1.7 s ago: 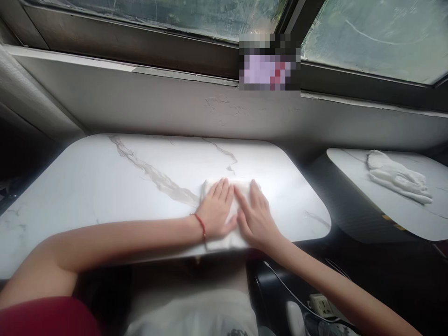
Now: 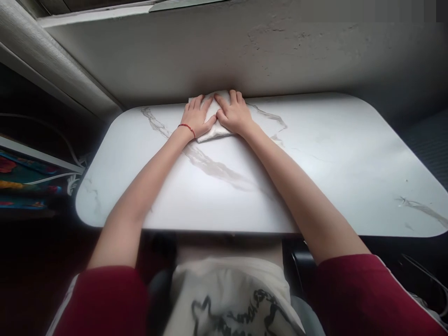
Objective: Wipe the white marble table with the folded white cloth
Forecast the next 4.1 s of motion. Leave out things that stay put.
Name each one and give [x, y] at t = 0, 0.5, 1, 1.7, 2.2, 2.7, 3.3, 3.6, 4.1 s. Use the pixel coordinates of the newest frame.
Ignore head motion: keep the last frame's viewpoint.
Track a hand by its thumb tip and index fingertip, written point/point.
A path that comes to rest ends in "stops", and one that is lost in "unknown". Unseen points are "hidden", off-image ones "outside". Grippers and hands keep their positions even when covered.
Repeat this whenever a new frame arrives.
folded white cloth: [213, 115] [230, 176] [217, 175] [161, 130] [154, 127] [169, 159] [137, 204] [111, 199] [137, 143]
left hand: [216, 116]/[211, 98] [232, 176]/[226, 148] [219, 176]/[215, 149] [161, 129]/[155, 113] [154, 127]/[146, 112] [170, 159]/[161, 139] [134, 197]/[125, 173] [104, 189]/[106, 170] [132, 136]/[129, 124]
right hand: [215, 108]/[216, 95] [236, 168]/[230, 145] [222, 170]/[219, 146] [163, 124]/[159, 109] [157, 121]/[151, 108] [172, 154]/[167, 135] [140, 202]/[132, 175] [110, 194]/[106, 170] [136, 141]/[133, 125]

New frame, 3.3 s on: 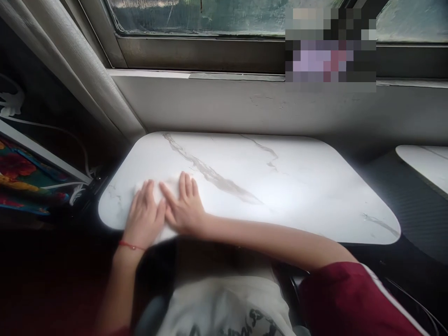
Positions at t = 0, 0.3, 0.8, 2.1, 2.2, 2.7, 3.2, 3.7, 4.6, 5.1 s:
folded white cloth: [161, 209] [135, 204] [159, 159] [176, 148] [179, 152] [210, 208] [214, 165] [217, 145] [229, 168] [262, 195]
left hand: [161, 202]/[154, 182] [134, 194]/[133, 178] [157, 153]/[154, 144] [174, 141]/[170, 134] [177, 145]/[174, 137] [208, 202]/[203, 183] [212, 159]/[208, 148] [216, 136]/[215, 132] [228, 152]/[224, 149] [262, 174]/[259, 171]
right hand: [163, 207]/[160, 184] [137, 199]/[137, 178] [161, 158]/[159, 145] [178, 146]/[176, 136] [181, 151]/[179, 140] [211, 210]/[208, 185] [216, 164]/[214, 148] [221, 142]/[220, 132] [233, 167]/[231, 153] [268, 189]/[263, 174]

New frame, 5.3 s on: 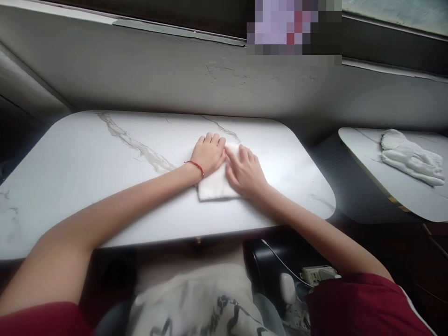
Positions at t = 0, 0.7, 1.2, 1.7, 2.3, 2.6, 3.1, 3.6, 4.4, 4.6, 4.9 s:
folded white cloth: [223, 172] [223, 131] [223, 128] [235, 153] [279, 185] [270, 143] [264, 131] [264, 131] [314, 184] [313, 190] [286, 160]
left hand: [223, 151]/[221, 146] [226, 112]/[223, 113] [221, 112]/[223, 111] [235, 134]/[234, 128] [281, 167]/[279, 165] [269, 129]/[269, 127] [262, 116]/[265, 113] [257, 117]/[262, 124] [317, 194]/[318, 169] [318, 215]/[315, 171] [291, 182]/[282, 142]
right hand: [227, 165]/[225, 148] [225, 123]/[223, 116] [225, 120]/[223, 112] [241, 149]/[238, 136] [285, 181]/[280, 162] [273, 139]/[271, 129] [270, 125]/[266, 117] [269, 126]/[266, 117] [324, 186]/[319, 168] [322, 192]/[319, 172] [289, 160]/[288, 144]

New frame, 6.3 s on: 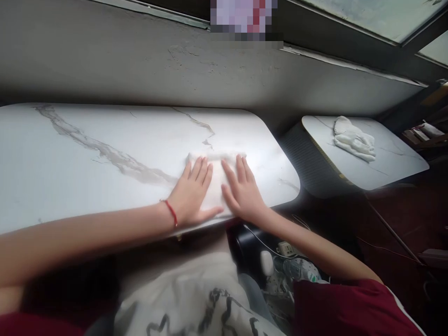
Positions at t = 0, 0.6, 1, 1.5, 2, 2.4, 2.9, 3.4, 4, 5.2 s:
folded white cloth: [217, 187] [175, 141] [156, 123] [154, 123] [158, 144] [151, 210] [92, 189] [68, 146] [50, 132] [49, 216]
left hand: [223, 207]/[214, 166] [181, 158]/[173, 128] [162, 137]/[154, 110] [159, 132]/[150, 109] [161, 159]/[151, 134] [147, 212]/[145, 185] [75, 189]/[71, 168] [48, 146]/[46, 127] [28, 129]/[29, 112] [30, 227]/[19, 197]
right hand: [222, 184]/[223, 159] [177, 143]/[179, 123] [161, 123]/[161, 106] [157, 120]/[161, 107] [164, 147]/[164, 127] [156, 211]/[141, 182] [78, 196]/[70, 168] [51, 152]/[49, 129] [29, 134]/[28, 113] [33, 231]/[15, 200]

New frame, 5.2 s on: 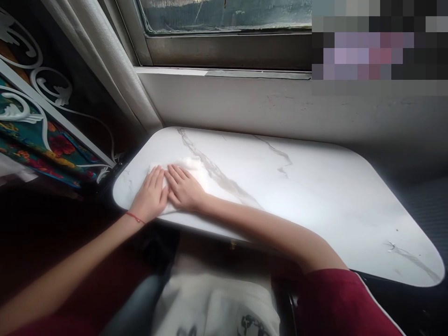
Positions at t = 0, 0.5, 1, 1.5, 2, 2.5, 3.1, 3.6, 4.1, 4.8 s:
folded white cloth: [173, 185] [203, 159] [223, 142] [224, 141] [225, 154] [226, 202] [245, 174] [268, 146] [268, 147] [284, 177]
left hand: [167, 187]/[166, 170] [198, 158]/[197, 146] [217, 139]/[217, 130] [218, 140]/[218, 130] [217, 154]/[216, 142] [221, 201]/[220, 180] [242, 175]/[239, 158] [261, 145]/[260, 135] [263, 147]/[262, 136] [275, 177]/[279, 161]
right hand: [167, 190]/[165, 171] [199, 160]/[197, 147] [218, 142]/[218, 131] [219, 141]/[218, 131] [218, 156]/[218, 143] [223, 205]/[219, 183] [243, 177]/[238, 161] [262, 148]/[260, 136] [264, 149]/[263, 137] [274, 180]/[277, 163]

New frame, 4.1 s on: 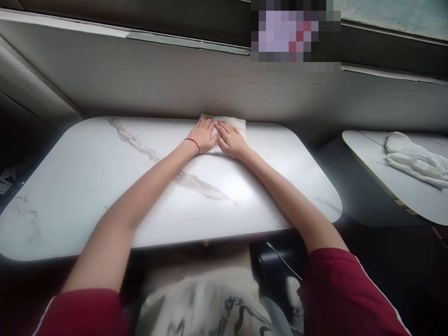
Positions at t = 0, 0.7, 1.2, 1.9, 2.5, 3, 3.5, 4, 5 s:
folded white cloth: [221, 135] [240, 164] [264, 192] [260, 141] [267, 138] [305, 188] [294, 155] [270, 134] [262, 155]
left hand: [216, 136]/[213, 124] [232, 165]/[233, 148] [261, 193]/[259, 171] [257, 141]/[252, 127] [265, 139]/[261, 126] [304, 190]/[300, 169] [291, 156]/[285, 140] [268, 131]/[264, 122] [259, 158]/[256, 142]
right hand: [218, 138]/[214, 125] [232, 168]/[232, 151] [262, 198]/[259, 173] [259, 143]/[252, 130] [267, 142]/[261, 129] [306, 194]/[303, 170] [293, 158]/[286, 143] [270, 132]/[264, 123] [263, 159]/[255, 145]

